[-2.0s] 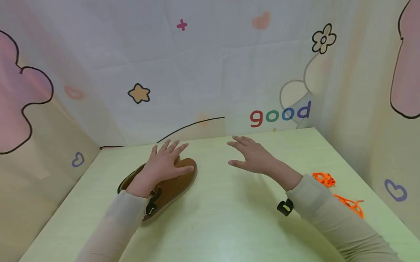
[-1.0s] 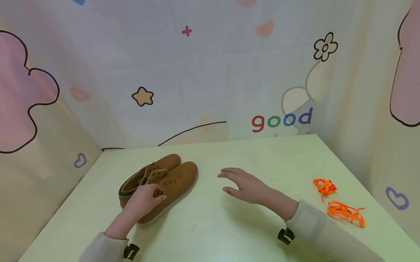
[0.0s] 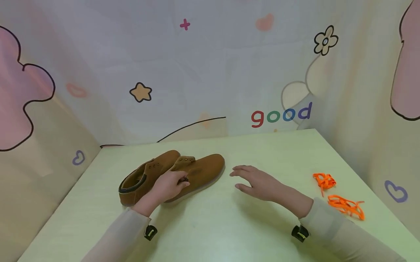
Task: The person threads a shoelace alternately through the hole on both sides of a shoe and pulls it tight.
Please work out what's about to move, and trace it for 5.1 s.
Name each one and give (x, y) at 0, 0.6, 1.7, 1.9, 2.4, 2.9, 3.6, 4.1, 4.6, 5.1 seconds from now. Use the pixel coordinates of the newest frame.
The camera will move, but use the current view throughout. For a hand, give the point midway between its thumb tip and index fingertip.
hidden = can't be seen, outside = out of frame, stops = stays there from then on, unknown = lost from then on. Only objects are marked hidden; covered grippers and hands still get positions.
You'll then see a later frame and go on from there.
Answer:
brown shoe: (194, 175) (218, 171) (225, 170) (225, 170) (224, 171) (225, 171) (224, 172) (225, 173) (224, 175) (224, 178)
orange shoelace: (324, 181) (324, 181) (309, 178) (306, 178) (277, 190) (269, 189) (261, 189) (246, 184) (238, 179) (229, 173)
left hand: (190, 182) (210, 174) (225, 163) (225, 164) (225, 164) (226, 165) (226, 166) (225, 166) (226, 169) (216, 152)
right hand: (235, 178) (279, 166) unknown

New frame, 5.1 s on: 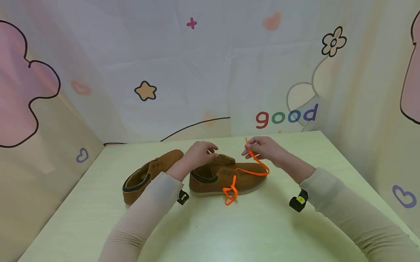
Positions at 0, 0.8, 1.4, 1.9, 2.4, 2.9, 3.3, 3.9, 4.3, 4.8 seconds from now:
orange shoelace: (236, 175) (235, 179) (235, 179) (235, 173) (234, 160) (235, 162) (236, 162) (238, 168) (236, 173) (236, 180)
left hand: (221, 152) (223, 154) (222, 154) (223, 155) (223, 154) (224, 157) (222, 164) (224, 168) stops
right hand: (245, 146) (235, 164) (230, 159) (239, 130) (276, 80) (281, 97) (276, 112) (261, 137) (244, 162) (237, 173)

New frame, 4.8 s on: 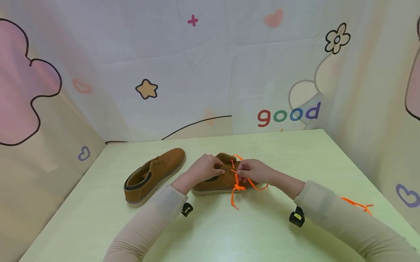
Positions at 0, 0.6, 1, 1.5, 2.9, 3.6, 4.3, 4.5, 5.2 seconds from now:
right hand: (238, 172) (231, 168) (231, 171) (231, 165) (227, 156) (246, 188) (264, 181) (261, 173) (264, 172)

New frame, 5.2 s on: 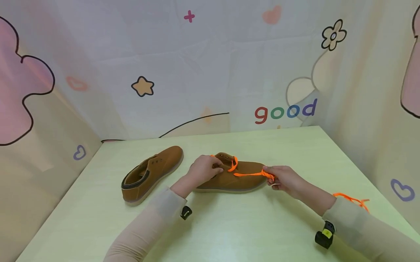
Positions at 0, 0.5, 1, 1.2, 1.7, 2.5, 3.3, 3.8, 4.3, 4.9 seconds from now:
left hand: (224, 166) (224, 166) (224, 166) (224, 167) (227, 168) (226, 154) (226, 154) (227, 152) (223, 152) (223, 151)
right hand: (262, 169) (275, 154) (273, 146) (267, 146) (251, 151) (244, 132) (232, 148) (228, 153) unknown

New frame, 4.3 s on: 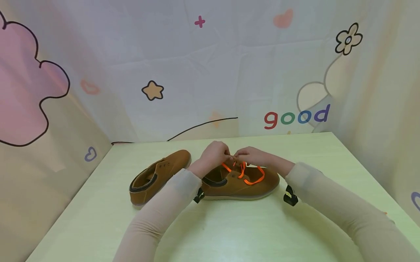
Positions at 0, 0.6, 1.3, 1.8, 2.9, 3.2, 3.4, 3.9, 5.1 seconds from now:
brown shoe: (239, 182) (238, 182) (238, 182) (239, 182) (238, 182) (238, 182) (238, 182) (237, 182) (225, 175)
orange shoelace: (244, 174) (243, 174) (243, 169) (242, 171) (224, 168) (235, 170) (239, 168) (236, 173) (230, 160)
left hand: (231, 157) (231, 156) (231, 157) (232, 172) (230, 174) (230, 174) (230, 173) (222, 169) (219, 160)

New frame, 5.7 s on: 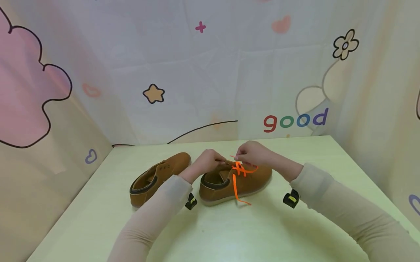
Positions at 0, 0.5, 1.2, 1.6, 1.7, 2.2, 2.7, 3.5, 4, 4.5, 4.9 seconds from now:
brown shoe: (235, 183) (235, 183) (237, 184) (238, 184) (239, 184) (238, 184) (243, 183) (306, 167) (324, 163) stops
orange shoelace: (239, 170) (233, 182) (239, 175) (235, 171) (235, 171) (339, 146) stops
left hand: (227, 160) (228, 161) (228, 163) (229, 165) (229, 166) (215, 170) (221, 179) (296, 175) (318, 169) (304, 164) (233, 162)
right hand: (238, 158) (236, 165) (229, 157) (239, 108) (239, 106) (243, 143) (269, 210) (299, 242) (316, 248) (309, 246) (295, 239)

